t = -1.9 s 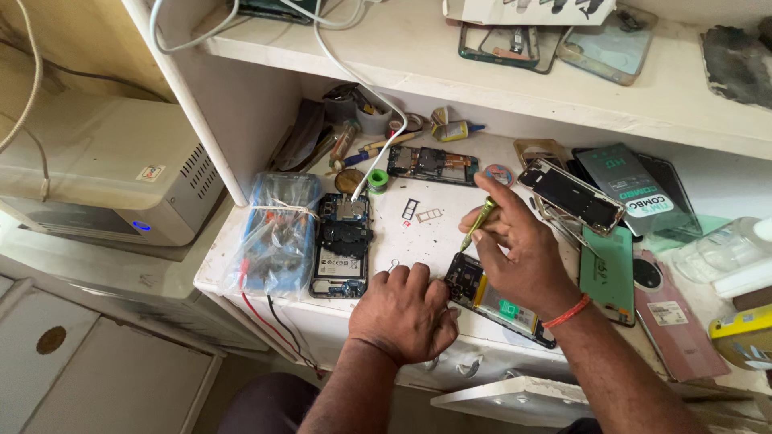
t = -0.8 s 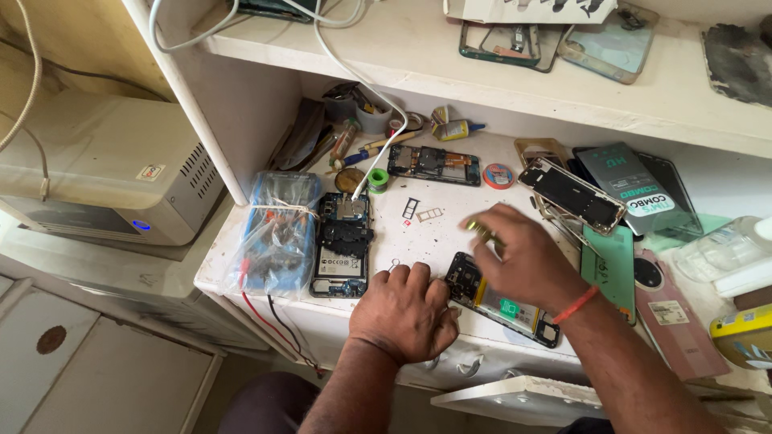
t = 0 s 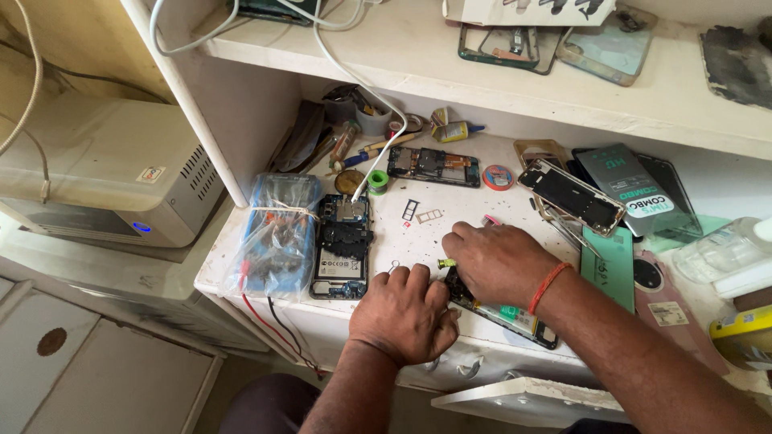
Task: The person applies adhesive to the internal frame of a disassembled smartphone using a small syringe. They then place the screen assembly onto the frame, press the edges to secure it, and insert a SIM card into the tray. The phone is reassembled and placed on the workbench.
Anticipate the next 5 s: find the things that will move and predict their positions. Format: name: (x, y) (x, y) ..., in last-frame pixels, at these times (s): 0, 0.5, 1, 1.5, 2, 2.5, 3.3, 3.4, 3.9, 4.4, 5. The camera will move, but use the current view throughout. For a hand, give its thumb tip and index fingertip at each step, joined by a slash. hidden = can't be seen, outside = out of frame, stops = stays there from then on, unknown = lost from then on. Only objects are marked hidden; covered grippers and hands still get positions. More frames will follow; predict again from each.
yellow-green precision screwdriver: (449, 263) (492, 208) (541, 187) (545, 212) (536, 216) (523, 209) (473, 267) (474, 264) (482, 257) (485, 246) (514, 246)
right hand: (467, 262)/(462, 255) (488, 212)/(494, 206) (525, 195)/(529, 193) (529, 217)/(539, 216) (525, 221)/(528, 216) (519, 215)/(522, 198) (478, 275)/(471, 262) (474, 272)/(472, 263) (466, 266)/(469, 258) (469, 251)/(477, 248) (520, 229)/(548, 203)

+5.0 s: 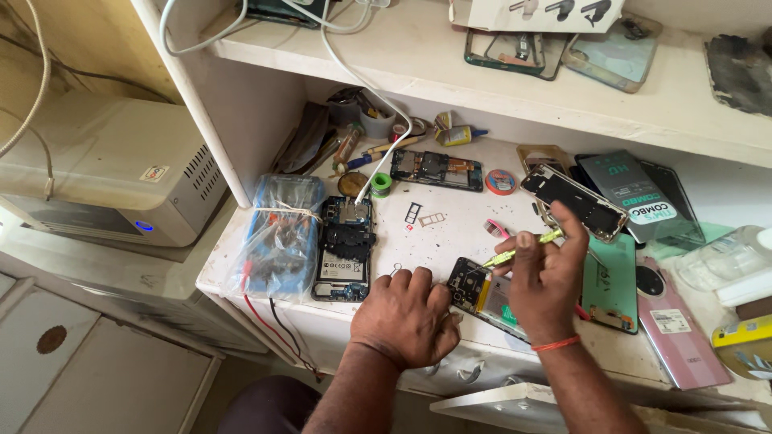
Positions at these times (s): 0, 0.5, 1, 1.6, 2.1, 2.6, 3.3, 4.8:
yellow-green precision screwdriver: (516, 251) (508, 252) (507, 254) (480, 246) (477, 241) (487, 242) (480, 241) (478, 244)
left hand: (452, 322)/(430, 302) (450, 321)/(429, 302) (450, 321)/(431, 304) (450, 322)/(429, 304) (451, 323)/(444, 291) stops
right hand: (522, 234)/(550, 209) (506, 244)/(528, 220) (504, 245)/(525, 224) (466, 258)/(470, 213) (461, 261)/(466, 217) (463, 254)/(481, 223) (460, 254)/(464, 205) (464, 257)/(469, 219)

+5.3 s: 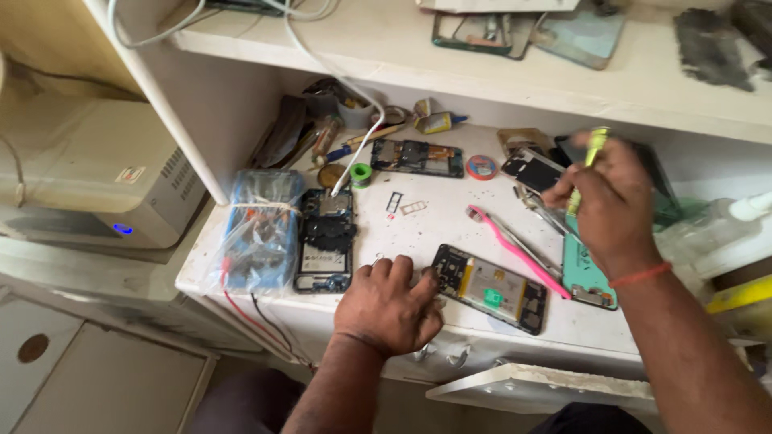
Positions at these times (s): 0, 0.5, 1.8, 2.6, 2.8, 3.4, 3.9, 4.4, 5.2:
yellow-green precision screwdriver: (586, 169) (508, 191) (504, 179) (465, 267) (465, 268) (441, 261) (439, 265) (445, 269) (447, 284)
left hand: (433, 309)/(427, 278) (427, 312)/(426, 275) (431, 310)/(417, 280) (435, 307)/(413, 293) (434, 307)/(413, 293) (436, 308)/(417, 290) (438, 307)/(420, 291) (435, 307)/(416, 294) (433, 306)/(414, 282)
right hand: (574, 172)/(578, 145) (496, 198)/(503, 195) (502, 186)/(512, 184) (463, 278)/(470, 269) (460, 281)/(467, 272) (443, 274)/(441, 264) (443, 274)/(438, 263) (448, 278)/(440, 266) (458, 289)/(445, 279)

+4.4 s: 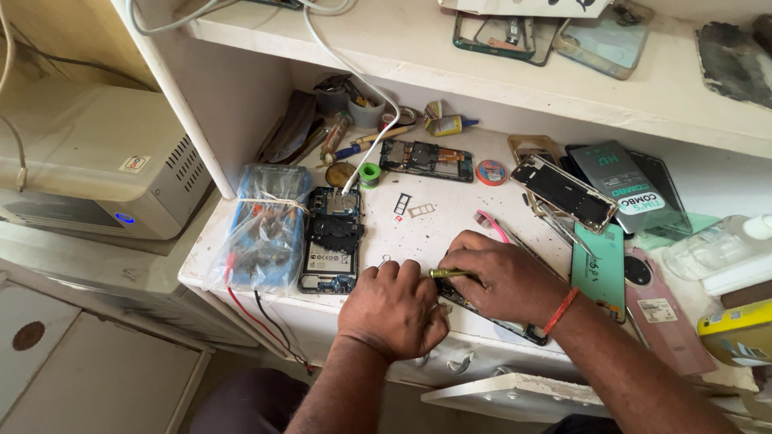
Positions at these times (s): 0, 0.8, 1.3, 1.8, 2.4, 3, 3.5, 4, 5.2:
yellow-green precision screwdriver: (450, 274) (451, 289) (459, 288) (498, 238) (482, 247) (479, 248) (457, 242) stops
left hand: (438, 312)/(419, 297) (436, 310)/(418, 285) (438, 310)/(419, 284) (438, 311)/(419, 279) (438, 310)/(416, 285) (437, 310)/(416, 287) (437, 311)/(416, 287) (437, 310)/(417, 284) (436, 314)/(427, 292)
right hand: (453, 283)/(445, 271) (462, 295)/(449, 284) (464, 294)/(448, 277) (497, 231)/(512, 202) (475, 249)/(509, 218) (468, 250)/(502, 218) (444, 257)/(458, 216) (431, 255)/(444, 232) (439, 256)/(437, 224)

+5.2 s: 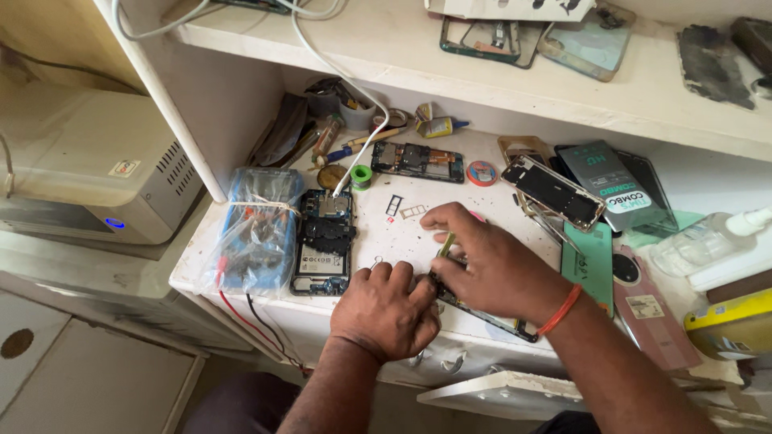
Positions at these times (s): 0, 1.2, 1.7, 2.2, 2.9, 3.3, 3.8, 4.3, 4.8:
yellow-green precision screwdriver: (445, 246) (581, 175) (508, 197) (492, 196) (516, 229) (483, 292) (499, 260) (494, 252) (494, 253)
right hand: (430, 257)/(428, 225) (553, 176)/(559, 153) (498, 204)/(497, 199) (497, 205)/(481, 195) (502, 234)/(504, 227) (475, 296)/(476, 283) (485, 263)/(484, 259) (474, 259)/(474, 261) (473, 260)/(474, 260)

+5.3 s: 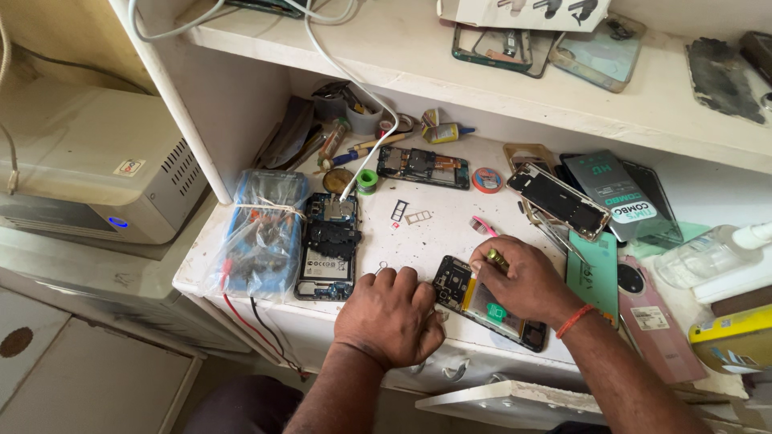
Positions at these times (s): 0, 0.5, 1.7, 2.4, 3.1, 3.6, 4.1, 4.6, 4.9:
yellow-green precision screwdriver: (497, 260) (498, 262) (471, 296) (473, 297) (470, 299) (472, 294) (472, 292) (471, 297) (474, 303)
right hand: (475, 268)/(476, 266) (477, 272)/(479, 267) (461, 306)/(458, 293) (456, 306)/(456, 294) stops

